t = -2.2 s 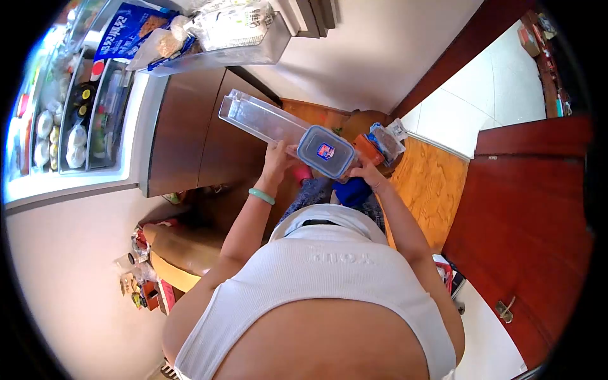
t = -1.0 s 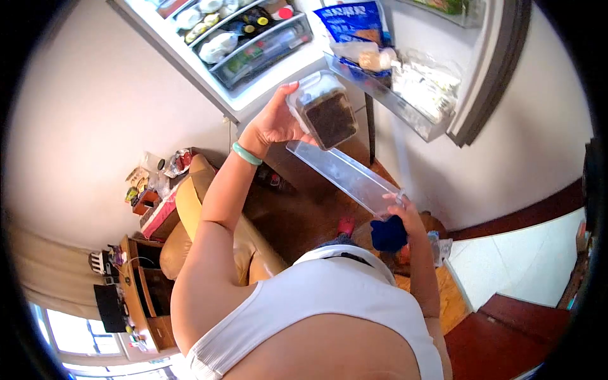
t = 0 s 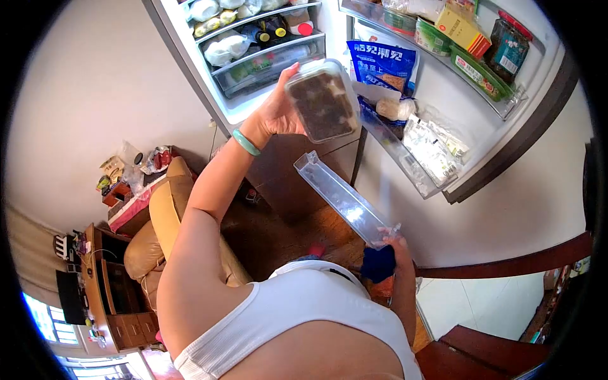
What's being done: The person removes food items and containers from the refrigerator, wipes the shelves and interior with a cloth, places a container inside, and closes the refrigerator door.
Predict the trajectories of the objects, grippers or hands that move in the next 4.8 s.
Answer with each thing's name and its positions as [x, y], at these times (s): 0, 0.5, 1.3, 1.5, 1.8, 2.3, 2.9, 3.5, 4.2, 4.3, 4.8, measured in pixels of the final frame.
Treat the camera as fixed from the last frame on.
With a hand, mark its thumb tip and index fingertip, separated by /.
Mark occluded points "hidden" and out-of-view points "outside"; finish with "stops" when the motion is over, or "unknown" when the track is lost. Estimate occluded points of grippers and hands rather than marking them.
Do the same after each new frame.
clear food container with blue-rimmed lid: [322, 102] [295, 120] [346, 165] [342, 161] [326, 156] [324, 164] [331, 163] [347, 165] [342, 157] [338, 156] [331, 180]
long clear plastic fridge bin: [346, 199] [343, 201] [343, 203] [344, 198] [338, 200] [341, 195] [319, 169] [328, 170] [350, 197] [355, 205] [384, 260]
dark blue cloth: [378, 263] [377, 263] [373, 265] [371, 265] [370, 262] [367, 253] [357, 246] [362, 252] [373, 263] [373, 268] [365, 315]
left hand: [290, 61]/[335, 82] [245, 87]/[301, 88] [337, 198]/[356, 144] [335, 196]/[347, 144] [327, 192]/[330, 148] [320, 189]/[327, 160] [330, 188]/[336, 159] [348, 193]/[345, 150] [339, 188]/[345, 145] [334, 186]/[338, 144] [329, 198]/[330, 163]
right hand: [385, 238]/[379, 230] [383, 239]/[379, 230] [383, 241]/[377, 229] [381, 243]/[376, 229] [380, 239]/[374, 225] [381, 229]/[370, 218] [371, 225]/[364, 213] [377, 231]/[370, 217] [385, 246]/[382, 231] [385, 250]/[383, 237] [378, 301]/[380, 293]

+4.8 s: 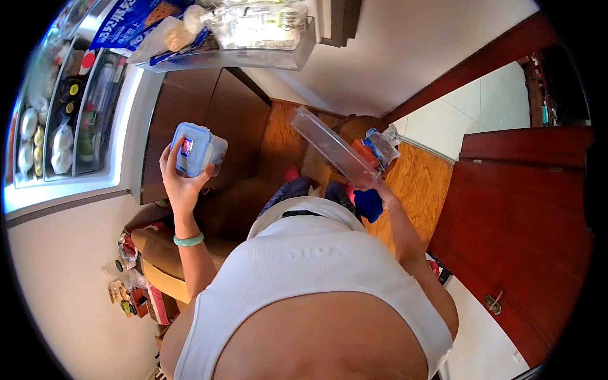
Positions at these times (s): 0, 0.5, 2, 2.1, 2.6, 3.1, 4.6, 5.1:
clear food container with blue-rimmed lid: [198, 151] [247, 134] [259, 139] [261, 138] [261, 137] [251, 140] [150, 137] [63, 100]
long clear plastic fridge bin: [334, 149] [358, 140] [369, 144] [369, 145] [360, 133] [360, 133] [360, 133] hidden
dark blue cloth: [368, 204] [356, 200] [378, 201] [379, 200] [419, 188] [371, 149] hidden hidden
left hand: [211, 166]/[182, 139] [252, 158]/[235, 120] [262, 162]/[250, 124] [262, 161]/[250, 123] [266, 160]/[252, 123] [258, 163]/[240, 127] [174, 159]/[139, 133] [28, 152]/[24, 151]
right hand: [368, 184]/[364, 174] [365, 182]/[368, 174] [385, 183]/[386, 182] [386, 181]/[387, 182] [411, 164]/[425, 164] [370, 160]/[376, 143] [167, 162]/[149, 126] [74, 119]/[63, 85]

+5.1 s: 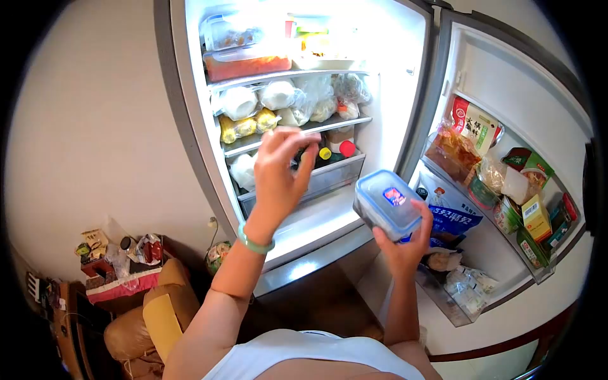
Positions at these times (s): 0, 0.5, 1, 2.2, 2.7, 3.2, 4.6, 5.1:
clear food container with blue-rimmed lid: [389, 204] [385, 147] [384, 146] [386, 92] [387, 66] [383, 74] [336, 54] [331, 57]
shallow white tray of food: [323, 61] [332, 61] [330, 61] [348, 51] [352, 41] [365, 45] [339, 35] hidden
left hand: [315, 153]/[317, 142] [322, 67]/[314, 59] [318, 64]/[315, 64] [330, 61]/[323, 50] [333, 49]/[327, 42] [345, 56]/[343, 44] [321, 37]/[317, 32] [322, 39]/[319, 20]
right hand: [376, 230]/[411, 204] [376, 167]/[410, 142] [376, 163]/[405, 139] [376, 100]/[406, 86] [374, 71]/[407, 57] [371, 83]/[400, 67] [309, 61]/[354, 49] [332, 195]/[341, 182]

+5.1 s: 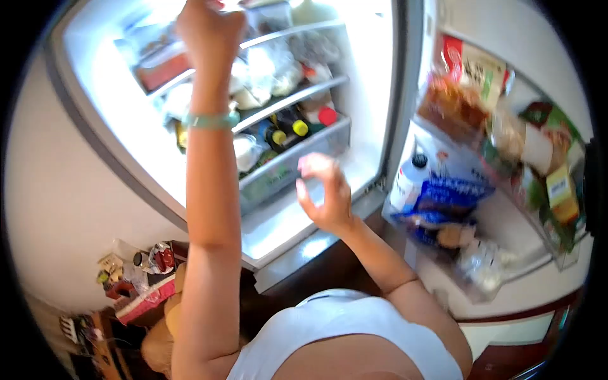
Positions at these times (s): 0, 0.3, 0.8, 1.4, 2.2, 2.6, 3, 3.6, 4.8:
refrigerator door: [499, 142] [499, 142] [499, 142] [499, 142] [531, 168] [525, 214] [382, 297] [325, 248] [325, 248]
left hand: [243, 3]/outside [349, 201]/[336, 190] [400, 288]/[404, 284] [527, 307]/[531, 304] [532, 279]/[533, 268] [508, 330]/[514, 320] outside [246, 288]/[207, 301] [426, 361]/[424, 343]
right hand: [305, 184]/[310, 169] [369, 313]/[368, 309] [403, 371]/[404, 376] outside outside outside [440, 366]/[442, 361] outside [422, 368]/[425, 366]

